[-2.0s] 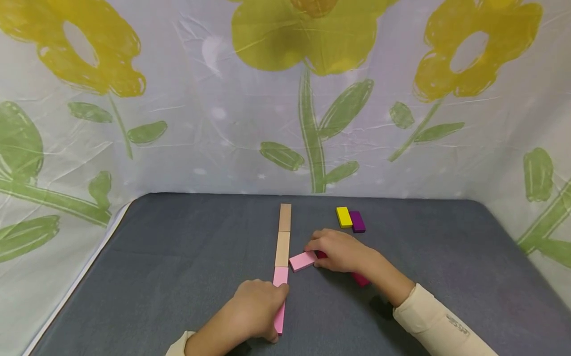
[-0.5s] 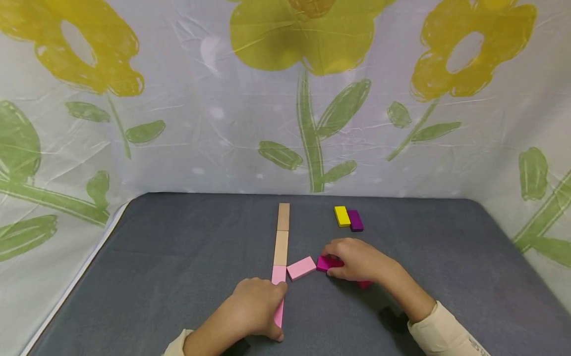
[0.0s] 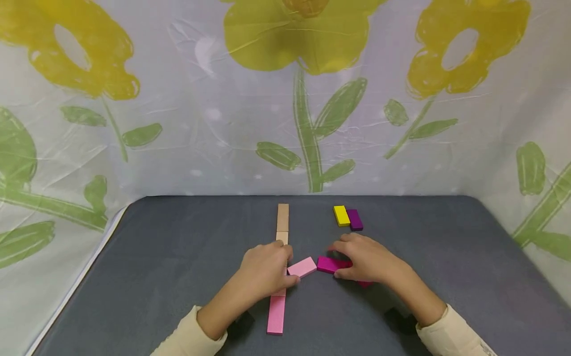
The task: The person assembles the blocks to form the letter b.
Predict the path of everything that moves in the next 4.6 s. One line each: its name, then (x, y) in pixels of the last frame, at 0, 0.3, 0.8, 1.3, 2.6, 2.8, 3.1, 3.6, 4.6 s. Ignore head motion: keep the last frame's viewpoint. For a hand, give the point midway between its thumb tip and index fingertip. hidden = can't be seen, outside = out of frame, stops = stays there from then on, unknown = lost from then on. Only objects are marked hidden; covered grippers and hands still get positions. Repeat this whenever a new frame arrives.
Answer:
yellow block: (342, 216) (342, 216) (342, 216) (342, 216) (342, 216) (342, 216) (342, 216) (342, 219) (353, 272)
left hand: (287, 275) (287, 271) (286, 268) (286, 266) (269, 272) stops
right hand: (328, 264) (336, 269) (337, 268) (338, 270) (347, 284) (344, 263) (339, 216) (333, 220) (343, 276)

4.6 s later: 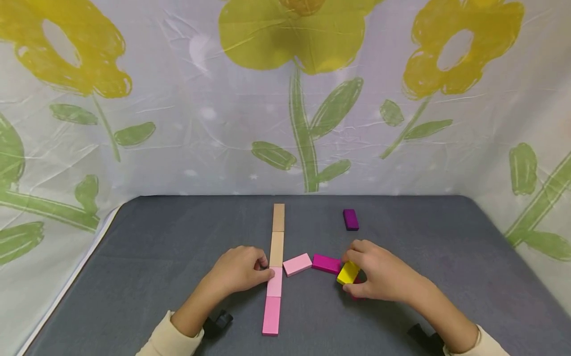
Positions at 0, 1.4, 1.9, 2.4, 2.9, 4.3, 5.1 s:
yellow block: (349, 272) (344, 315) (345, 313) (345, 313) hidden (327, 318) (323, 316)
purple block: (351, 220) (351, 220) (350, 217) (337, 237) (311, 319) (298, 323) (296, 325)
left hand: (263, 273) (285, 340) (287, 335) (285, 332) (287, 326) (280, 328) (274, 328)
right hand: (338, 276) (341, 315) (346, 226) (331, 240) (307, 322) (316, 323) (312, 322)

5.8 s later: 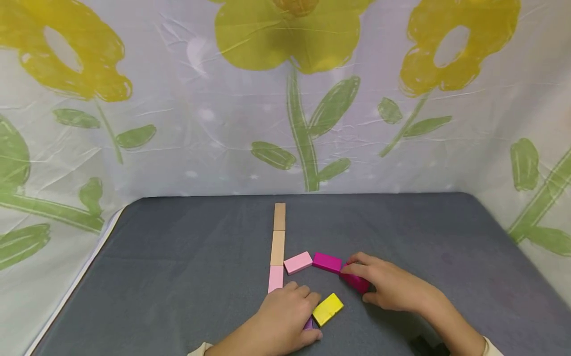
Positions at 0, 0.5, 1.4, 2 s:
magenta block: (356, 281) (347, 284) (342, 283) (339, 283)
right hand: (346, 286) (336, 288) (329, 281) (328, 283)

